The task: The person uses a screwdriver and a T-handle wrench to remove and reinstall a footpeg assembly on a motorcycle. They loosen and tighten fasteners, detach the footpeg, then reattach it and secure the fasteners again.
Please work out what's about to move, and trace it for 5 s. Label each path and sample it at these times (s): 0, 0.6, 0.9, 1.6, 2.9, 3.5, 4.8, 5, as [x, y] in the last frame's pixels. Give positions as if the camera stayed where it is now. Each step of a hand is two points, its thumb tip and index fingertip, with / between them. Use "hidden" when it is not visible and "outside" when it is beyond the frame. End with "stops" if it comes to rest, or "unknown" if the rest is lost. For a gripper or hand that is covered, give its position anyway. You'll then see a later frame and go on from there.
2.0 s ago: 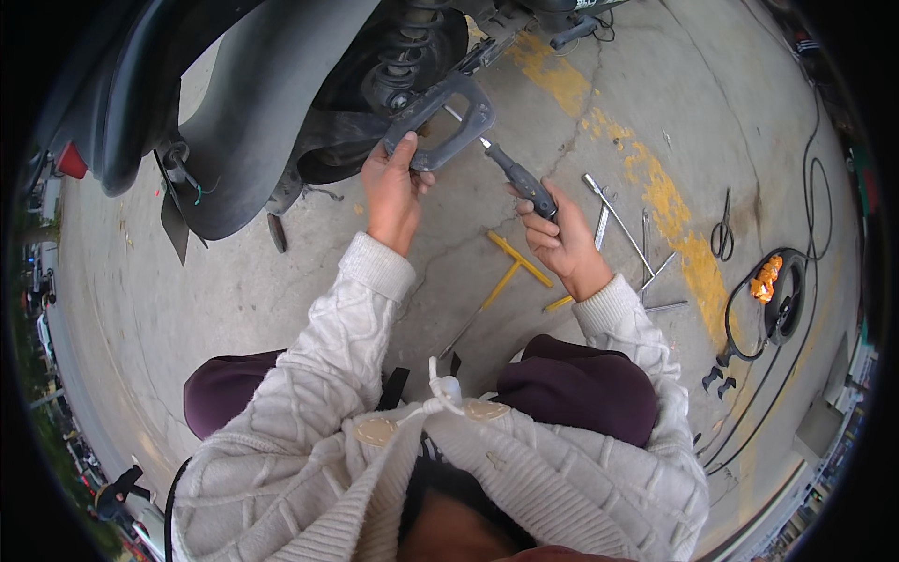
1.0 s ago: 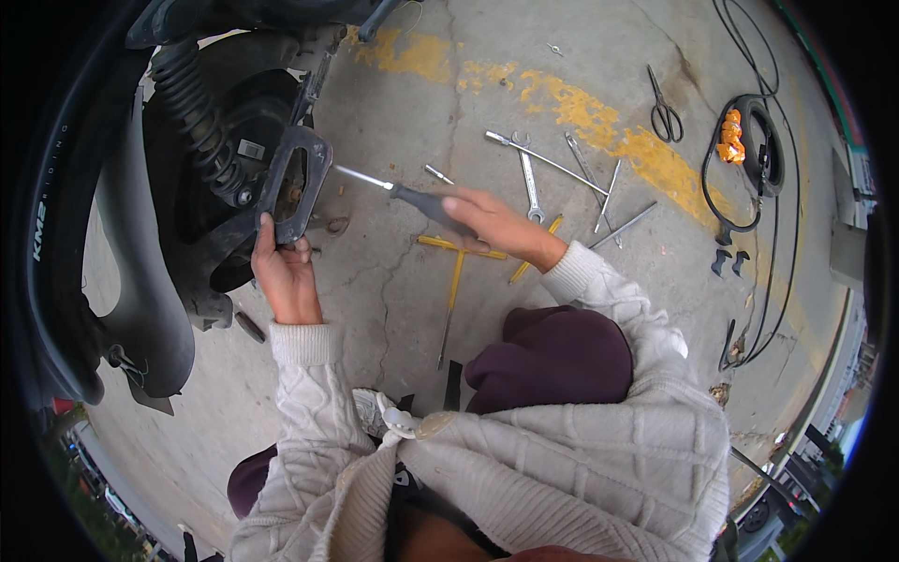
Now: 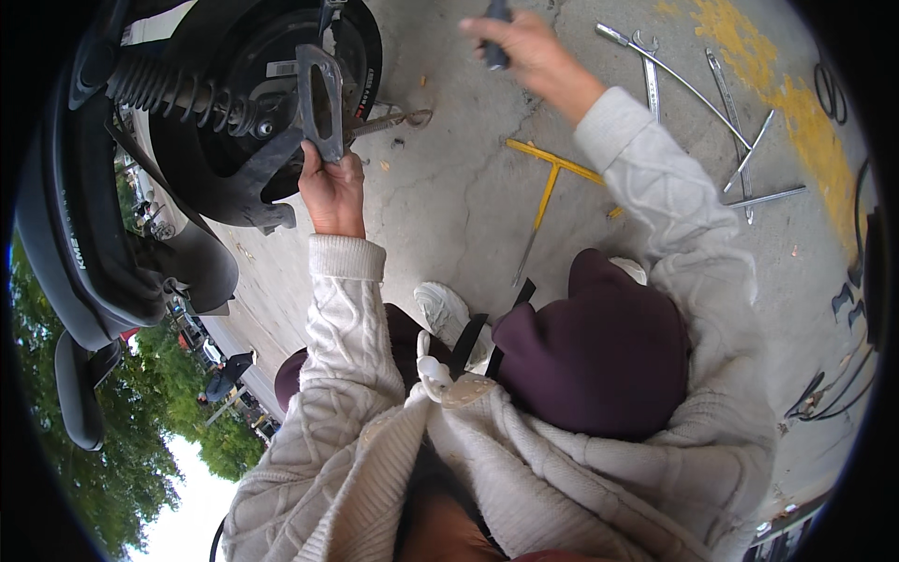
screwdriver with dark grey handle: [497, 14] [351, 79] [349, 80] [366, 66] [390, 75] [389, 66] [388, 78] [390, 78]
left hand: [302, 143]/[324, 133] [304, 141]/[324, 125] [304, 140]/[323, 121] [302, 132]/[334, 123] [316, 115]/[320, 113] [324, 118]/[326, 113] [325, 111]/[340, 109] [326, 111]/[340, 109]
right hand: [472, 32]/[474, 35] [322, 121]/[325, 116] [321, 121]/[325, 116] [336, 121]/[352, 114] [360, 94]/[364, 89] [358, 96]/[365, 80] stops

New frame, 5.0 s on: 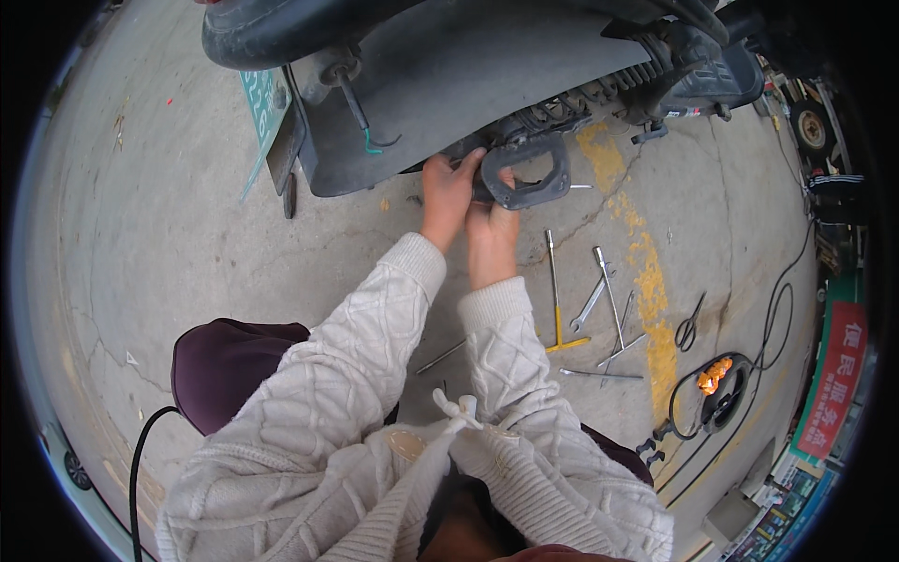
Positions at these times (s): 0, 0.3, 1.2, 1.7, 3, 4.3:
screwdriver with dark grey handle: [531, 187] [532, 188] [538, 181] [539, 186] [529, 167] [511, 164]
left hand: [479, 150]/[476, 157] [482, 151]/[480, 160] [489, 157]/[486, 161] [484, 152]/[489, 158] [442, 130]/[455, 136] [461, 141]/[465, 140]
right hand: [506, 166]/[501, 160] [511, 170]/[504, 161] [516, 171]/[510, 162] [522, 169]/[512, 161] [493, 153]/[498, 160] [488, 159]/[495, 164]

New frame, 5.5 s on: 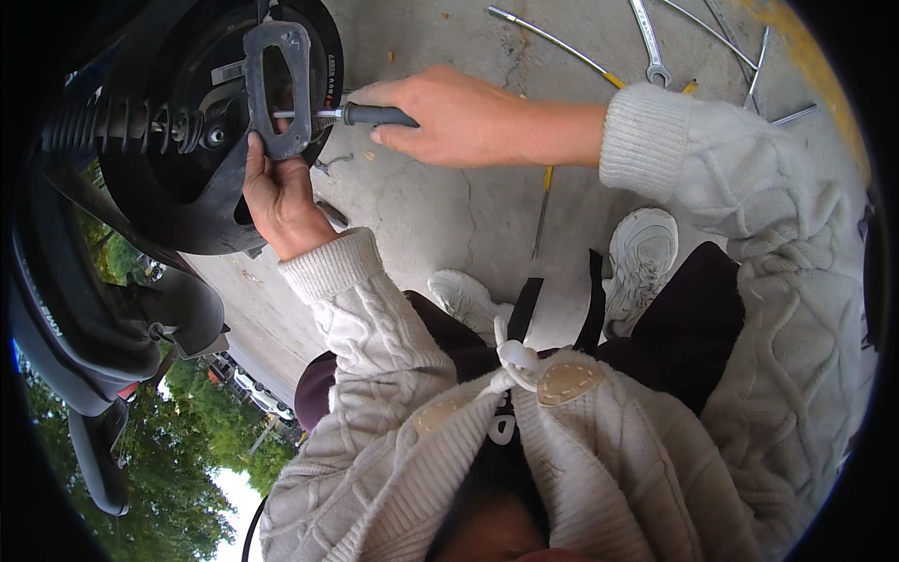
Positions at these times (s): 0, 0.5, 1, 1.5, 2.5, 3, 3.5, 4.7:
screwdriver with dark grey handle: [360, 114] [356, 111] [359, 115] [364, 117] [346, 63] [375, 91] [380, 120] [347, 109]
right hand: [390, 133]/[367, 109] [386, 128]/[361, 95] [392, 138]/[368, 107] [367, 123]/[360, 135] [363, 77]/[364, 79] [396, 112]/[405, 100] [403, 145]/[401, 122] [401, 129]/[388, 104]

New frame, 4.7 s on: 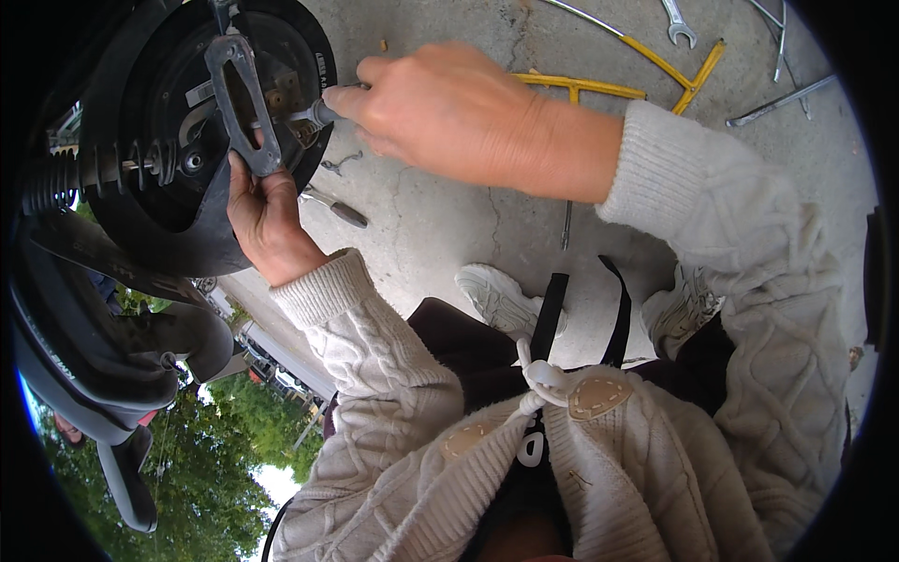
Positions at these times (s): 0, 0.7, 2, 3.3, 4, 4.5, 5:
screwdriver with dark grey handle: [323, 111] [288, 135] [301, 163] [265, 212] [270, 191] [269, 204] [264, 202]
left hand: [228, 158]/[237, 135] [239, 166]/[252, 144] [299, 121]/[305, 113] [332, 108]/[334, 70] [349, 82]/[353, 61] [345, 88]/[350, 74] [329, 94]/[339, 67]
right hand: [388, 124]/[370, 98] [377, 136]/[347, 99] [405, 112]/[384, 74] [397, 100]/[423, 127] [404, 54]/[415, 114] [396, 83]/[410, 130] [386, 114]/[422, 78]

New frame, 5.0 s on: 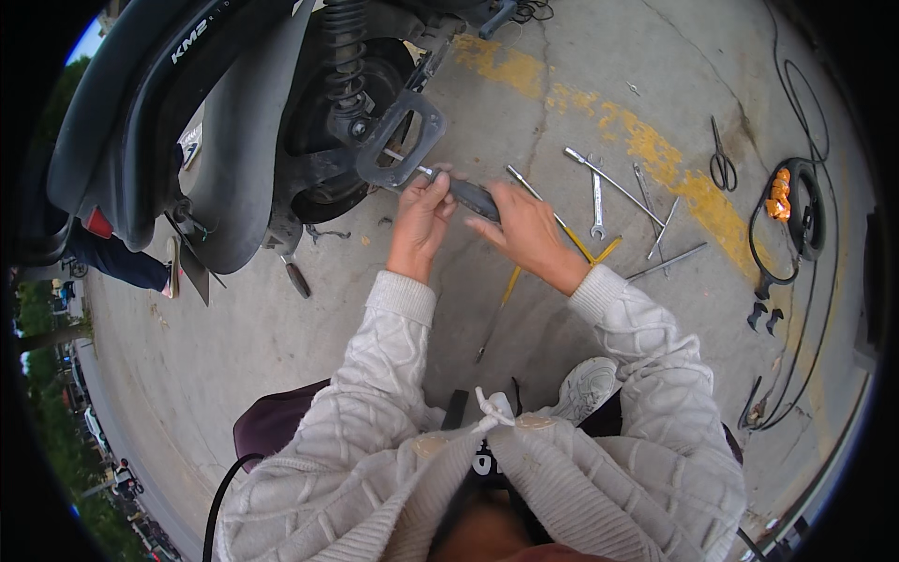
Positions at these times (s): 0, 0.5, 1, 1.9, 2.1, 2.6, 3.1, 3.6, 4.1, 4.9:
screwdriver with dark grey handle: [449, 184] [450, 183] [446, 190] [461, 220] [434, 238] [431, 232] [429, 242] stops
yellow T-handle socket wrench: [565, 228] [565, 228] [565, 228] [565, 228] [567, 227] [569, 214] [501, 217] [481, 189] [479, 185] [504, 183]
left hand: [441, 173]/[449, 165] [439, 172]/[449, 164] [430, 176]/[441, 165] [466, 209]/[463, 210] [443, 231]/[432, 226] [436, 236]/[425, 226] [463, 173]/[478, 180] [442, 149]/[456, 147] [454, 156]/[475, 153] [566, 246]/[579, 218]
right hand: [477, 202]/[487, 199] [482, 184]/[471, 210] [457, 209]/[465, 225] [535, 232]/[539, 226] [534, 243]/[537, 234] [567, 223]/[571, 213] [522, 248]/[521, 239] [509, 223]/[512, 215] [504, 209]/[493, 206] [536, 212]/[530, 200]

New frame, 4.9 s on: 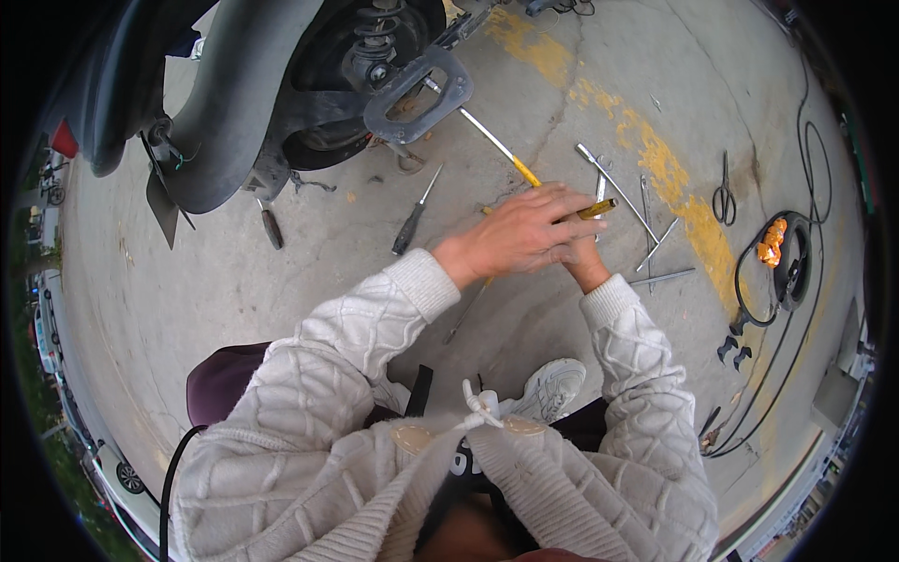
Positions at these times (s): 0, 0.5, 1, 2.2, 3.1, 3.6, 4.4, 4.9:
yellow T-handle socket wrench: [517, 164] [562, 179] [554, 182] [591, 196] [596, 191] [637, 207] [561, 206] [541, 197]
left hand: [572, 243]/[591, 219] [505, 148]/[512, 173] [510, 145]/[522, 163] [509, 130]/[521, 149] [552, 240]/[557, 197] [564, 246]/[578, 194] [451, 127]/[455, 145] [420, 115]/[434, 126]
right hand: [544, 201]/[539, 188] [552, 187]/[530, 195] [551, 215]/[547, 219] [574, 193]/[558, 191] [551, 204]/[548, 188] [541, 212]/[551, 211] [530, 230]/[531, 213] [521, 226]/[521, 204]

